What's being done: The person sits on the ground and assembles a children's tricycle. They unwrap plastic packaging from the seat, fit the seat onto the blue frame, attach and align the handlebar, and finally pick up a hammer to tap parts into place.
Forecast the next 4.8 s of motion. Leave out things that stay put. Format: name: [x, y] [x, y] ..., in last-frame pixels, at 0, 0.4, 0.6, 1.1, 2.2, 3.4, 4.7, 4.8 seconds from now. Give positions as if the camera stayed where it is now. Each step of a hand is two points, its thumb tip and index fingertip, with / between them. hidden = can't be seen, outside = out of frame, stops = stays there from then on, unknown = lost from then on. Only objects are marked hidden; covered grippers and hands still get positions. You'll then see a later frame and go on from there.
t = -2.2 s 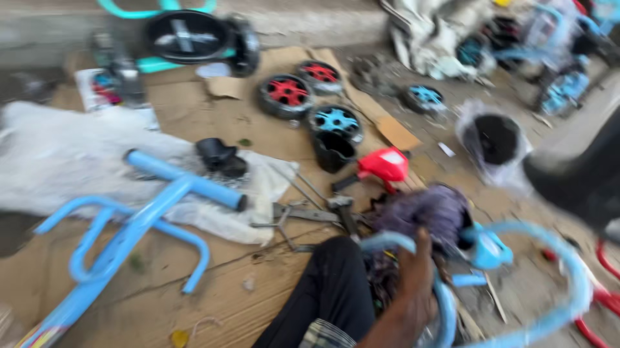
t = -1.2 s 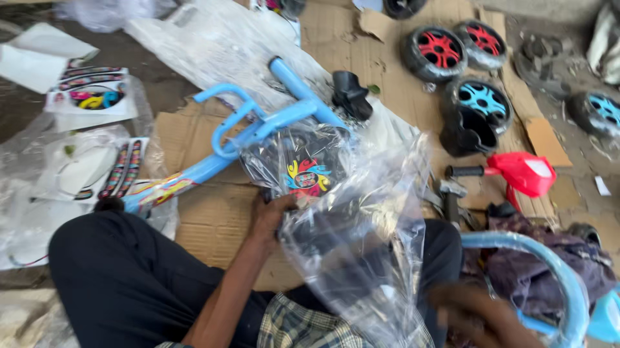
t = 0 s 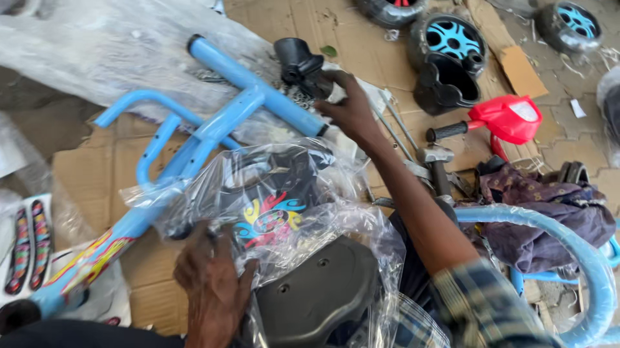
black tricycle seat in clear plastic bag: [291, 246] [284, 235] [285, 233] [286, 232] [275, 221] [280, 212] [290, 193] [291, 198]
curved black plastic piece: [298, 63] [362, 45] [371, 65] stops
left hand: [255, 265]/[224, 229] [255, 252]/[167, 242] [259, 246]/[206, 237] [261, 245]/[236, 240] [245, 225]/[218, 208] [256, 218]/[235, 205] [252, 281]/[256, 274] [262, 307]/[266, 289]
right hand: [313, 101]/[319, 73] [365, 77]/[371, 68] [377, 90]/[377, 69] [313, 102]/[317, 93] [326, 98]/[319, 93] [305, 280]/[294, 270] [290, 249]/[296, 243] [297, 243]/[307, 239]

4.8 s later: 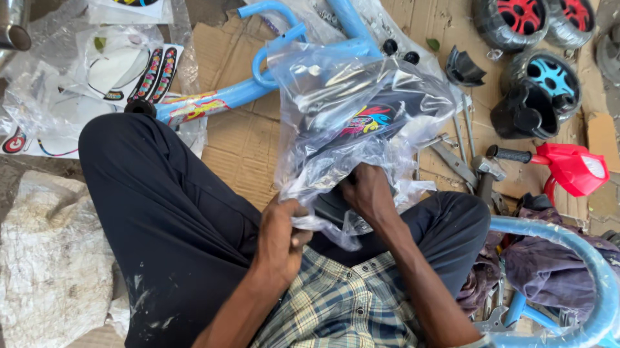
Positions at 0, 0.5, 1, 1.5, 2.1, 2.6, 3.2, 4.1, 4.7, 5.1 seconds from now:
black tricycle seat in clear plastic bag: [358, 135] [362, 130] [380, 137] [351, 144] [350, 153] [349, 152] [326, 87] [343, 80] [333, 70] [349, 59]
hammer: [486, 177] [486, 177] [486, 177] [486, 177] [486, 177] [486, 177] [517, 168] [573, 150] [485, 113] [421, 125]
left hand: [299, 205]/[306, 195] [295, 186]/[291, 189] [303, 164]/[295, 142] [290, 160]/[290, 155] [293, 169]/[290, 156] [289, 169]/[287, 157] [274, 137]/[279, 128] [272, 134]/[289, 129] [268, 133]/[280, 112] [276, 139]/[283, 115]
right hand: [342, 178]/[351, 180] [344, 173]/[350, 173] [351, 173]/[352, 167] [311, 174]/[315, 168] [309, 181]/[315, 171] [311, 179]/[319, 163] [487, 166]/[497, 180] [558, 152]/[548, 158] [421, 175]/[437, 148] [377, 161]/[406, 125]

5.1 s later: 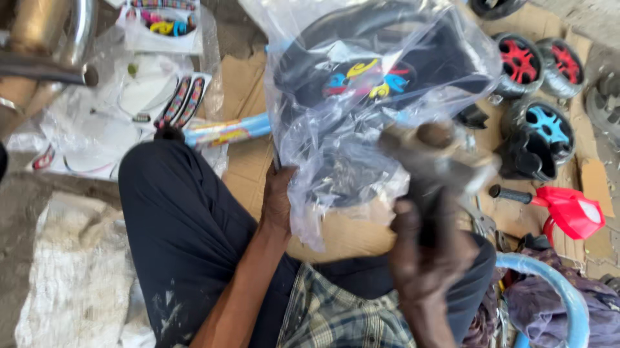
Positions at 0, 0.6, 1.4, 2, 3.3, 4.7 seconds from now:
black tricycle seat in clear plastic bag: [368, 102] [364, 113] [364, 106] [373, 109] [311, 106] [304, 132]
hammer: [436, 169] [560, 128] [451, 234] [427, 194] [441, 207] [443, 197]
left hand: [296, 169]/[303, 146] [299, 173]/[303, 149] [300, 160]/[307, 145] [308, 168]/[314, 148] [259, 158]/[263, 141] [244, 179]/[253, 176]
right hand: [397, 200]/[424, 169] [490, 190]/[535, 146] [404, 237]/[430, 227] [400, 217]/[419, 199] [418, 229]/[423, 216] [425, 114]/[426, 113]

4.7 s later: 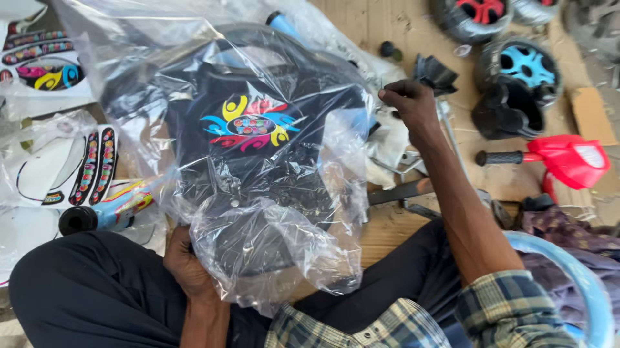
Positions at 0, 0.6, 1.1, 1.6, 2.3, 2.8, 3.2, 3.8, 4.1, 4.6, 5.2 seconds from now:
black tricycle seat in clear plastic bag: [252, 155] [262, 158] [269, 160] [299, 153] [327, 164] [331, 173] [331, 172] [329, 170] [326, 173] [331, 168] [318, 181]
small metal bolt: hidden [399, 124] [398, 124] [434, 104] hidden hidden hidden hidden hidden hidden hidden
left hand: [198, 229]/[208, 222] [204, 220]/[216, 209] [212, 222]/[221, 214] [226, 207]/[243, 196] [244, 186]/[263, 178] [246, 183]/[261, 180] [246, 185]/[260, 181] [245, 180]/[259, 178] [243, 180]/[259, 178] [230, 162]/[251, 156] [292, 219]/[291, 225]
right hand: [382, 95]/[384, 93] [398, 123]/[400, 118] [389, 127]/[393, 121] [443, 117]/[439, 117] [354, 183]/[354, 173] [337, 231]/[331, 218] [326, 236]/[325, 221] [319, 279]/[331, 209] [312, 279]/[322, 222] [314, 267]/[327, 219] [326, 236]/[328, 200]

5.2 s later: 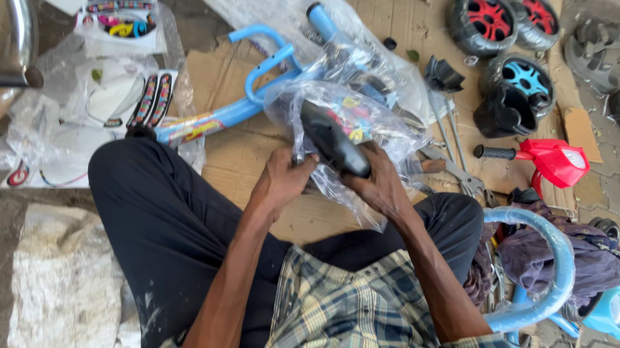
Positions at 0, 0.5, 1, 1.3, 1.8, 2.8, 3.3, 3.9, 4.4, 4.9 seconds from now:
black tricycle seat in clear plastic bag: [344, 130] [357, 129] [355, 126] [378, 127] [366, 133] [351, 112] [341, 108] [338, 100] [346, 101] [346, 114]
small metal bolt: hidden hidden hidden hidden hidden hidden [331, 124] [339, 111] [340, 111] [345, 140]
left hand: [320, 156]/[316, 166] [340, 102]/[356, 124] [329, 162]/[275, 67] [344, 152]/[335, 108] [368, 142]/[365, 115] [349, 74]/[329, 64] [337, 65]/[309, 75] [333, 50]/[302, 63] [339, 53]/[303, 69] [346, 76]/[309, 89]
right hand: [344, 179]/[348, 153] [381, 209]/[394, 181] [428, 146]/[427, 143] [439, 114]/[439, 103] [385, 161]/[391, 115] [403, 26]/[420, 5] [385, 118]/[383, 100] [364, 114]/[366, 97] [348, 122]/[358, 105] [379, 111]/[382, 101]

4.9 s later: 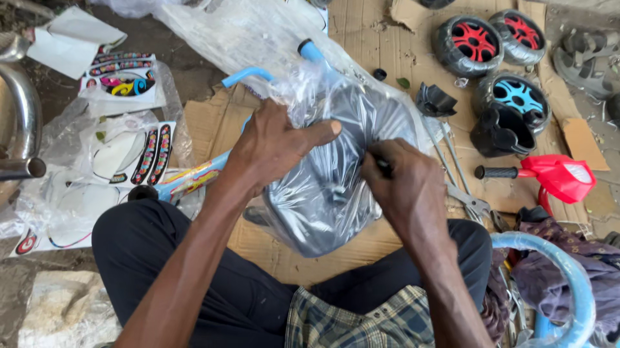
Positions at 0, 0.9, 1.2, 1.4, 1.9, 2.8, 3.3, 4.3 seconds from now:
black tricycle seat in clear plastic bag: [334, 164] outside [259, 48] [260, 49] [249, 56] [361, 26] [418, 26] [366, 36]
blue tricycle frame: [208, 172] [208, 172] [208, 172] [208, 172] [208, 172] [260, 141] [272, 117] [251, 78]
small metal bolt: [336, 190] hidden hidden hidden hidden [326, 27] [383, 31] hidden
small metal bolt: hidden hidden hidden hidden hidden [348, 78] [402, 80] hidden
left hand: [330, 131]/[297, 142] [244, 24]/outside [260, 114]/[264, 71] [249, 94]/[241, 64] [235, 132]/[243, 101] [235, 139]/[236, 157] [232, 108]/[229, 131] [262, 32]/[237, 36]
right hand: [366, 161]/[369, 150] [384, 170]/[378, 169] [380, 144]/[407, 118] [348, 140]/[356, 130] [284, 163]/[300, 58] [380, 52]/[395, 20] [436, 60]/[455, 21] [381, 79]/[408, 14]

